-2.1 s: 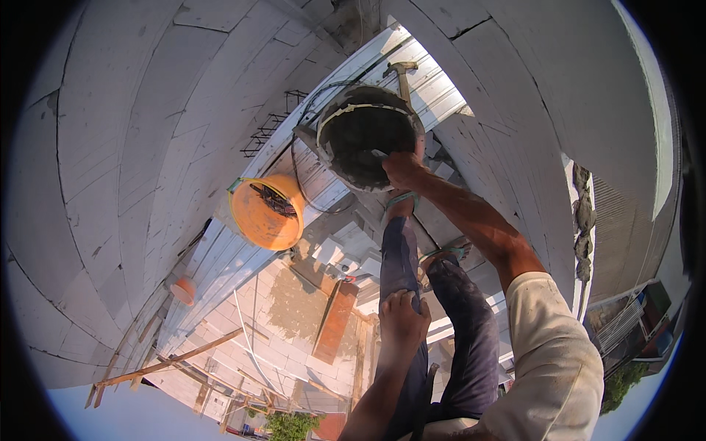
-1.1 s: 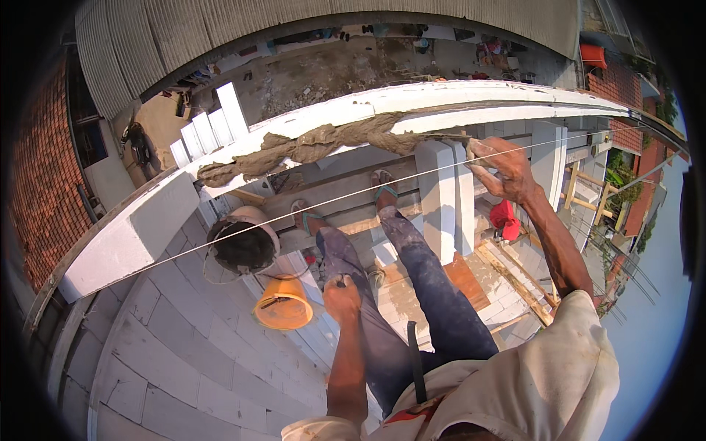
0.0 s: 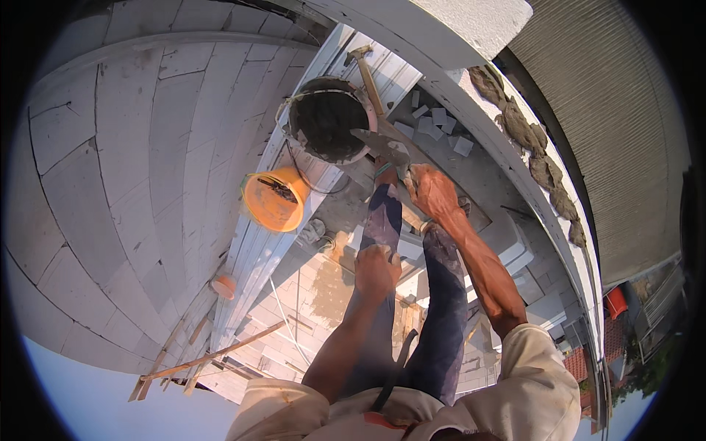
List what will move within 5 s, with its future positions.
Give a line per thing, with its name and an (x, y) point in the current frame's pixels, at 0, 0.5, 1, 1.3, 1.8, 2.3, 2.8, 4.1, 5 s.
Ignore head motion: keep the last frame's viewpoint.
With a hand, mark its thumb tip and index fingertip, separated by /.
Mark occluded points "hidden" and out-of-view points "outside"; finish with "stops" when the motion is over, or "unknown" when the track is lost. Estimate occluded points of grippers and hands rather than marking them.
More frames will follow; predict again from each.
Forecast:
mortar trowel with wooden handle: (388, 149) (359, 128) (354, 140) (367, 161) (573, 270) (574, 284) (530, 267) (347, 136) (567, 282)
left hand: (395, 257)/(384, 250) (397, 256)/(386, 251) (394, 257)/(385, 248) (385, 253)/(377, 248) (390, 243)/(380, 236) (396, 242)/(384, 232) (394, 242)/(383, 234) (401, 258)/(392, 252) (394, 238)/(384, 231)
right hand: (411, 181)/(417, 172) (367, 141)/(368, 139) (373, 145)/(376, 137) (394, 190)/(396, 178) (560, 301)/(577, 294) (563, 314)/(580, 303) (515, 295)/(519, 289) (358, 156)/(361, 149) (553, 306)/(564, 300)

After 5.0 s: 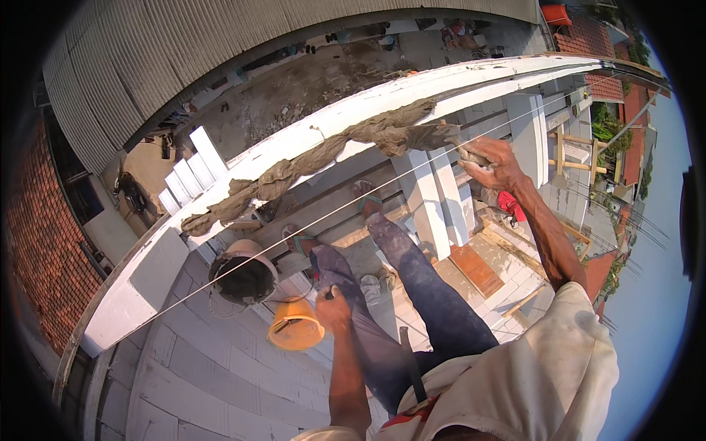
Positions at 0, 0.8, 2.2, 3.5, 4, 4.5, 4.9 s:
mortar trowel with wooden handle: (443, 138) (483, 145) (277, 264) (230, 251) (250, 286) (255, 278) (255, 278)
left hand: (335, 288)/(329, 290) (337, 285)/(329, 287) (349, 291)/(344, 294) (347, 290)/(341, 295) (344, 293)/(339, 295) (341, 299)/(335, 302) (324, 290)/(317, 291)
right hand: (465, 166)/(463, 149) (487, 181)/(488, 178) (279, 269)/(272, 261) (222, 318)/(226, 310) (238, 340)/(231, 322) (269, 313)/(272, 308) (390, 218)/(396, 219)

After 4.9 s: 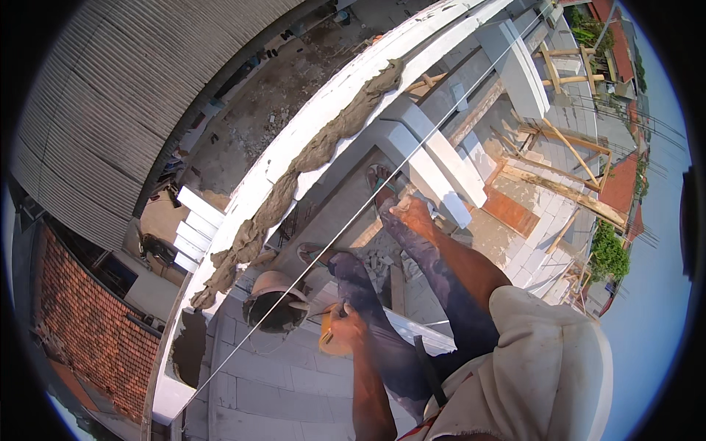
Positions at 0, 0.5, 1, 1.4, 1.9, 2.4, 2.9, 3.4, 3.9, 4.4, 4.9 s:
white aerated concrete block: (419, 171) (422, 173) (421, 177) (433, 219) (525, 251) (198, 153) (215, 223) (211, 235) (206, 244) (216, 249) (220, 256)
left hand: (348, 304)/(343, 306) (344, 287)/(335, 289) (339, 278)/(328, 278) (344, 306)/(329, 298) (373, 345)/(361, 341) (416, 356)/(412, 353) (446, 353)/(442, 348) (450, 350)/(448, 346) (445, 354)/(447, 352) (419, 361)/(415, 355) (355, 374)/(344, 367)
right hand: (392, 210)/(399, 208) (418, 199)/(436, 175) (427, 196)/(430, 181) (463, 254)/(468, 228) (625, 296)/(651, 239) (399, 106)/(218, 14) (275, 206)/(202, 177) (273, 226)/(208, 200) (276, 230)/(213, 202) (279, 233)/(216, 207) (278, 240)/(220, 214)

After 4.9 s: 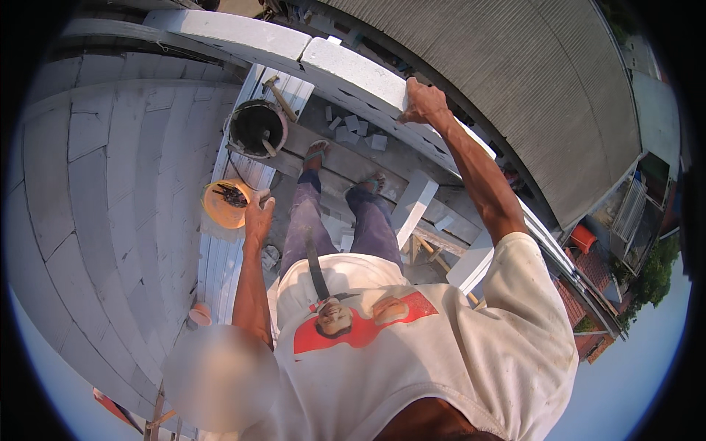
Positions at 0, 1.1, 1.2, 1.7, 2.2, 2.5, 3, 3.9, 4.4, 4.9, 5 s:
white aerated concrete block: (375, 86) (385, 85) (380, 79) (385, 76) (385, 76) (385, 76) (385, 76) (385, 76) (385, 76) (421, 120) (422, 120)
claw hammer with wooden handle: (280, 98) (280, 98) (280, 98) (280, 98) (276, 100) (280, 97) (313, 147) (402, 54) (493, 185) (477, 206) (478, 196)
left hand: (273, 199)/(267, 190) (309, 207)/(301, 199) (310, 177)/(302, 169) (313, 103)/(299, 105) (286, 113)/(280, 116) (300, 100)/(296, 106) (318, 173)/(314, 174) (376, 103)/(375, 92) (427, 102)/(420, 80) (411, 124)/(425, 100) (413, 124)/(426, 100)
right hand: (405, 120)/(416, 93) (400, 127)/(407, 73) (395, 130)/(411, 75) (403, 103)/(440, 70) (400, 94)/(428, 62) (409, 91)/(438, 64) (396, 67)/(407, 65) (432, 71)/(403, 69) (474, 179)/(473, 172) (472, 196)/(478, 195) (473, 184)/(478, 183)

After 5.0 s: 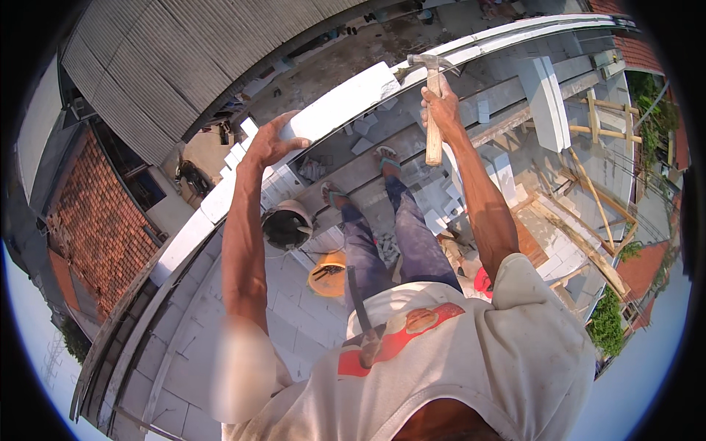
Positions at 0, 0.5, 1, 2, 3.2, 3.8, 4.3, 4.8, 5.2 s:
white aerated concrete block: (322, 117) (323, 120) (323, 119) (296, 138) (296, 138) (296, 138) (319, 120) stops
claw hammer with wooden handle: (434, 103) (428, 107) (424, 105) (385, 187) (154, 339) (271, 259) (460, 130) (438, 116) (445, 105)
left hand: (308, 147)/(295, 112) (309, 149)/(296, 113) (309, 150)/(297, 114) (249, 177)/(238, 165) (226, 198)/(217, 186) (224, 202)/(216, 185) (299, 157)/(293, 119) stops
right hand: (422, 93)/(430, 80) (419, 100)/(425, 81) (417, 99)/(422, 81) (438, 156)/(441, 131) (274, 193)/(230, 205) (326, 221)/(303, 196) (443, 114)/(455, 94) (421, 106)/(428, 81) (423, 103)/(429, 79)

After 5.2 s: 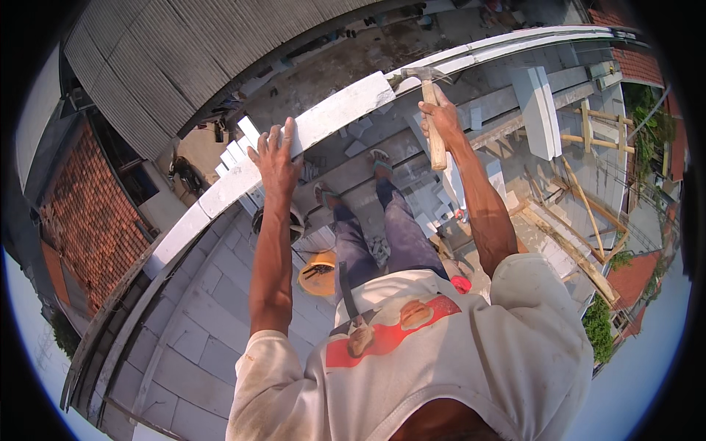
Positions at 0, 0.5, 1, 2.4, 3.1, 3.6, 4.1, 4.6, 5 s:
mortar trowel with wooden handle: (293, 226) (293, 226) (293, 226) (293, 226) (293, 226) (293, 226) (287, 222) (289, 221) (288, 212)
white aerated concrete block: (318, 123) (316, 125) (289, 134) stops
claw hammer with wooden handle: (432, 112) (426, 120) (441, 148) (460, 231) (400, 186) (383, 247) (372, 237) (363, 241) (382, 234)
left hand: (299, 158)/(292, 122) (299, 157)/(292, 121) (303, 153)/(291, 121) (301, 244)/(289, 236) (359, 207)/(361, 205) (368, 241)/(376, 236) (372, 229)/(360, 232) (363, 232)/(353, 234) (377, 226)/(367, 227)
right hand: (417, 110)/(424, 87) (415, 114)/(420, 89) (431, 151)/(434, 120) (463, 237)/(467, 233) (413, 201)/(411, 188) (328, 231)/(332, 220) (298, 227)/(292, 223) (298, 231)/(296, 227) (302, 206)/(300, 196)

